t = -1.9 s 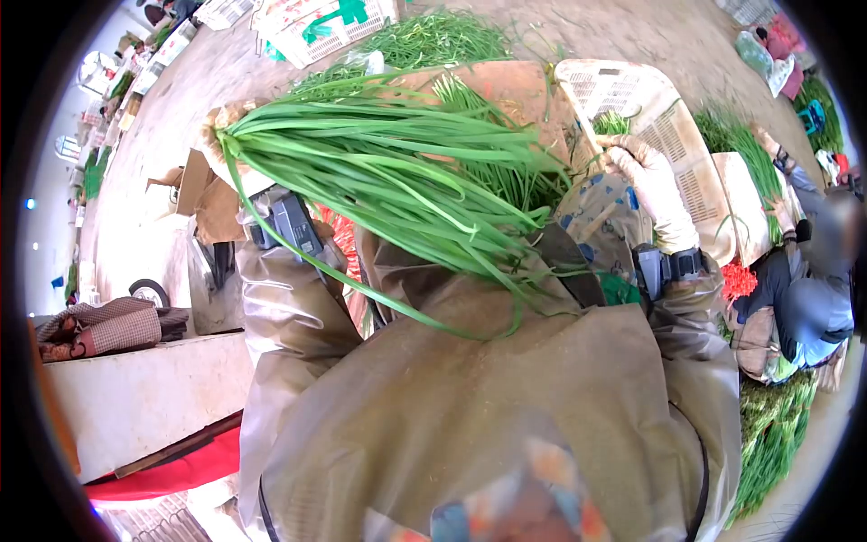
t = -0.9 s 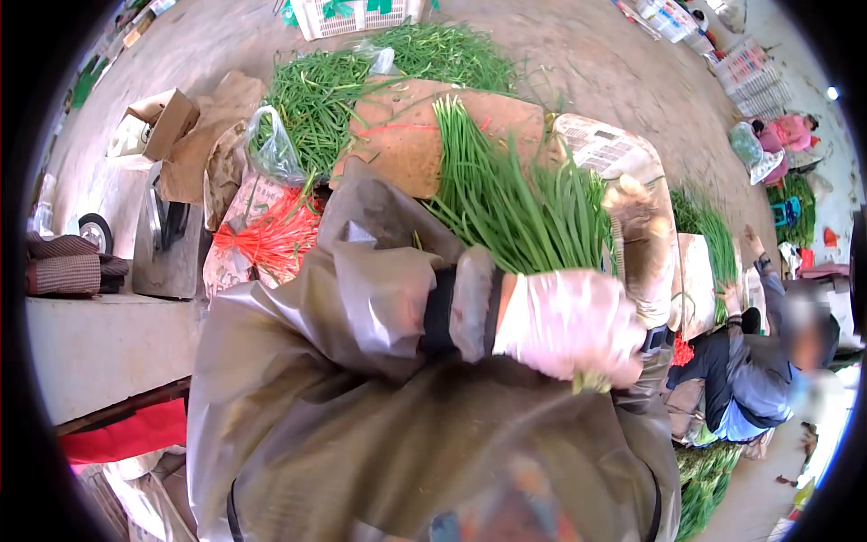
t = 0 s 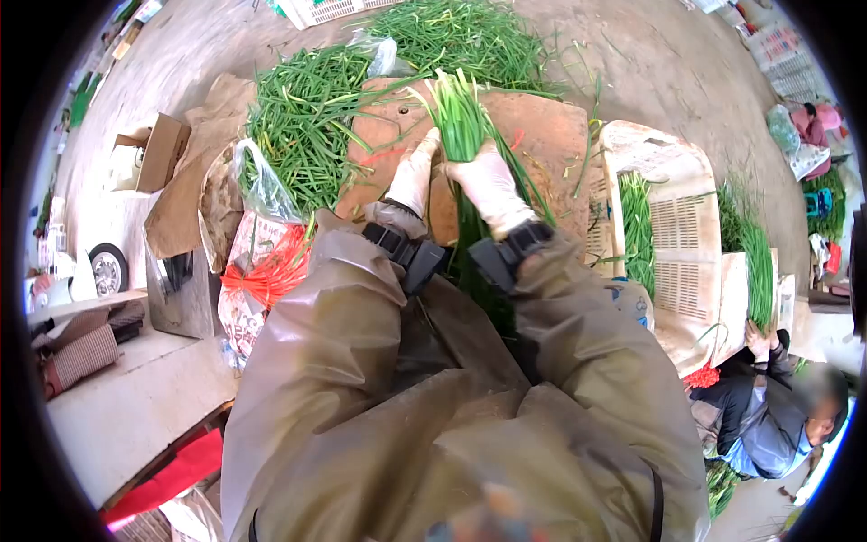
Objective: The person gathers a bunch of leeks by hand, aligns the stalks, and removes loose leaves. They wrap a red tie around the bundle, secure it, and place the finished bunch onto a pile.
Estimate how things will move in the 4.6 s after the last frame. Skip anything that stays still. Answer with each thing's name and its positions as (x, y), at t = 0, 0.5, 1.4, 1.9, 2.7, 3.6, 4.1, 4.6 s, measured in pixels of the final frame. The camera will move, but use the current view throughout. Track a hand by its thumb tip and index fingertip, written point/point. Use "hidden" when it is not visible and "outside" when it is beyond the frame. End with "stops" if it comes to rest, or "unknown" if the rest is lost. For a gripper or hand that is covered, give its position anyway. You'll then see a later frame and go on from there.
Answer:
bunch of green leeks: (473, 169) (472, 181) (471, 192) stops
bunch of green leeks: (637, 230) (637, 230) (637, 230) (644, 227) (626, 244) (629, 231) (627, 224) (680, 270)
left hand: (431, 130)/(438, 132) (465, 172)/(422, 139) (483, 182)/(442, 140) (475, 182)/(441, 143) unknown
right hand: (448, 166)/(482, 139) (486, 177)/(515, 149) (627, 169)/(620, 162) (629, 215)/(648, 214) (604, 259)/(618, 249) (595, 204)/(613, 195) (633, 209)/(641, 206) (716, 263)/(724, 259)

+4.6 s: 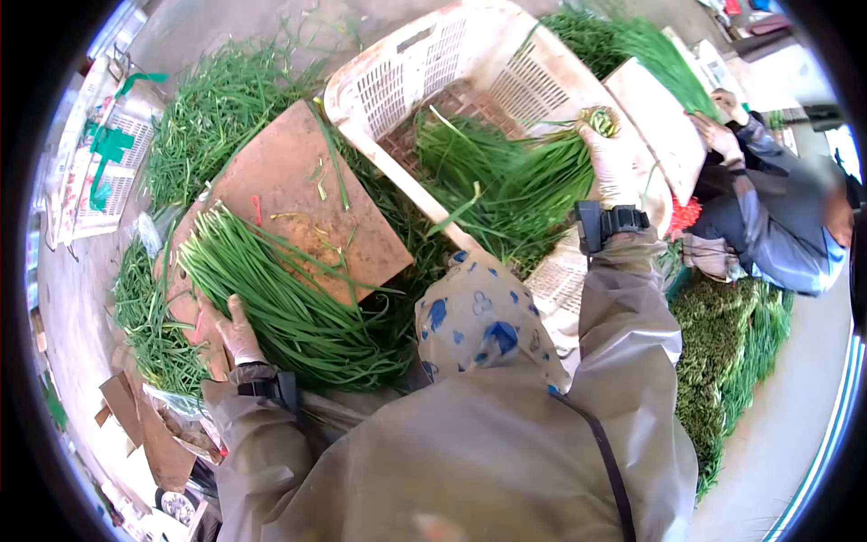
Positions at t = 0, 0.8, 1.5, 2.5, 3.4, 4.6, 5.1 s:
bunch of green leeks: (535, 173) outside (396, 403) (268, 520) outside outside outside
left hand: (240, 294)/(199, 292) outside/(482, 505) (344, 373)/(388, 349) (340, 523)/(341, 487) outside (304, 539)/(279, 532) outside
right hand: (583, 120)/(593, 105) outside (404, 431)/(374, 342) (350, 491)/(328, 428) (347, 427)/(360, 365) (359, 456)/(351, 421) (336, 511)/(335, 475)

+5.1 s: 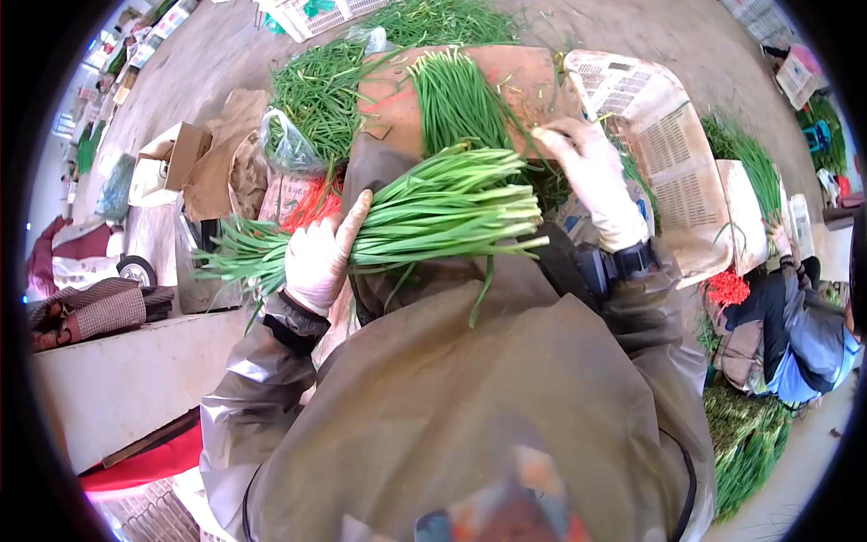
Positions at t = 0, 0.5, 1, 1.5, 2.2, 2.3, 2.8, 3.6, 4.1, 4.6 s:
bunch of green leeks: (400, 224) (410, 241) (409, 252) (403, 246) (418, 238) (419, 236) (418, 226) (430, 212) (443, 213) (448, 214)
left hand: (340, 234)/(363, 191) (349, 240)/(379, 205) (368, 243)/(410, 224) (369, 235)/(409, 208) (366, 239)/(407, 205) (371, 245)/(403, 207) (365, 239)/(397, 193) (372, 256)/(374, 206) (392, 268)/(396, 212) (396, 267)/(396, 209)
right hand: (541, 133)/(545, 131) (543, 144)/(544, 138) (474, 128)/(478, 119) (444, 198)/(445, 187) (466, 173)/(459, 171) (493, 149)/(477, 158) (530, 208)/(521, 182) (527, 188)/(531, 167) (531, 172)/(531, 146) (558, 158)/(562, 151)

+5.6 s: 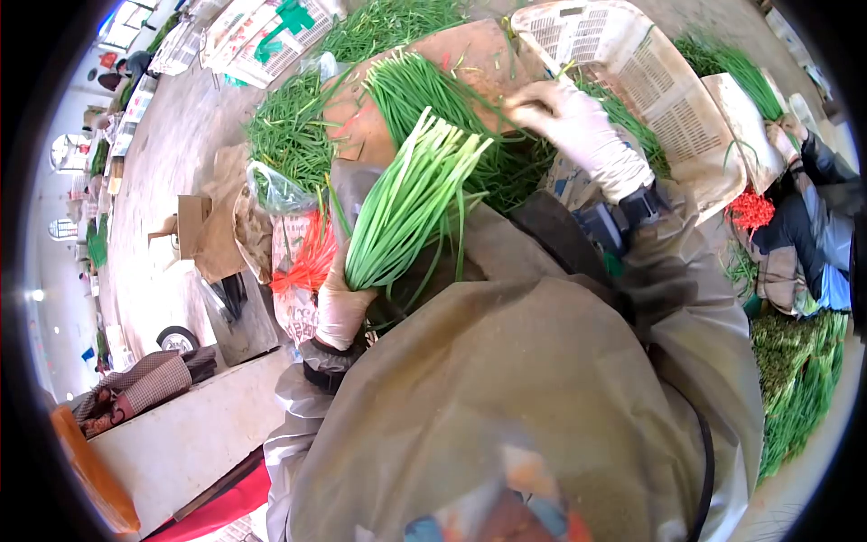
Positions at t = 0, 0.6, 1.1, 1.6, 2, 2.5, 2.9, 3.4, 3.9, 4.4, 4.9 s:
bunch of green leeks: (404, 210) (367, 195) (397, 190) (358, 198) (479, 67) (626, 72) (480, 169) (476, 175) (491, 199) (358, 137) (351, 134)
left hand: (380, 284)/(358, 233) (369, 291)/(372, 259) (390, 293)/(386, 249) (370, 292)/(367, 256) (481, 168)/(437, 110) (412, 181)/(342, 100) (402, 125)/(436, 102) (405, 121)/(453, 91) (425, 128)/(447, 106) (210, 172)/(216, 167) (205, 150)/(211, 146)
right hand: (512, 118)/(517, 103) (545, 124)/(533, 132) (464, 126)/(484, 108) (506, 146)/(499, 134) (454, 99)/(447, 87) (629, 113)/(604, 84) (512, 191)/(510, 130) (442, 85)/(428, 55) (391, 96)/(390, 103) (630, 73)/(611, 65) (527, 166)/(502, 164)

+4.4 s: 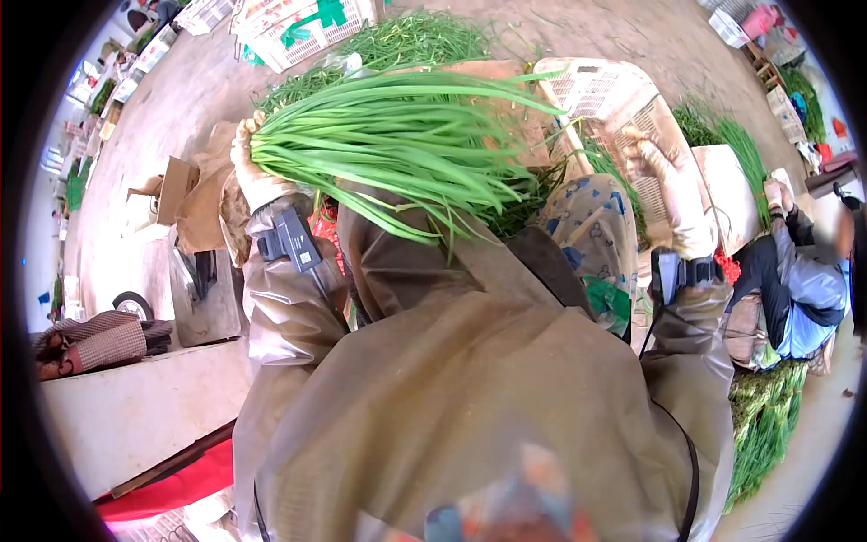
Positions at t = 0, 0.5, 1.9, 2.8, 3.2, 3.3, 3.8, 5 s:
bunch of green leeks: (393, 138) (391, 131) (462, 114) (487, 188) (526, 186) (539, 199) (487, 134) (433, 123)
left hand: (240, 128)/(247, 124) (244, 103)/(252, 101) (566, 239)/(571, 229) (539, 277)/(532, 273) (585, 257)/(594, 235) (546, 186)/(544, 161) (392, 80)/(401, 81) (440, 99)/(413, 88)
right hand: (644, 138)/(629, 128) (563, 194)/(541, 189) (630, 158)/(622, 149) (567, 67)/(560, 51) (574, 57)/(557, 50) (524, 96)/(517, 74) (459, 107)/(463, 97) (460, 111)/(462, 98)

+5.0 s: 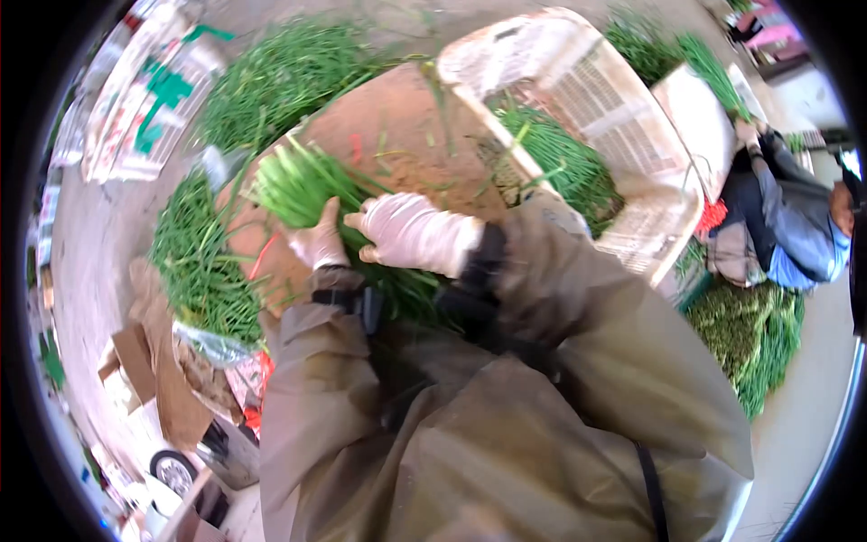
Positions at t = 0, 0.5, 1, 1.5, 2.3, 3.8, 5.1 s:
bunch of green leeks: (339, 217) (352, 230) stops
smaller bunch of green leeks: (562, 160) (537, 157) (527, 151) (527, 151) (532, 164) (494, 322) (442, 446)
left hand: (333, 195)/(292, 193) (337, 196)/(315, 194) (335, 203)/(304, 205) (329, 204)/(303, 203) (339, 192)/(308, 190) (493, 304)/(519, 296) (459, 522)/(457, 497)
right hand: (370, 235)/(362, 202) (535, 129)/(538, 129) (519, 97)/(527, 97) (517, 118)/(526, 103) (519, 126)/(521, 112) (498, 250)/(494, 200) (542, 354)/(549, 304)

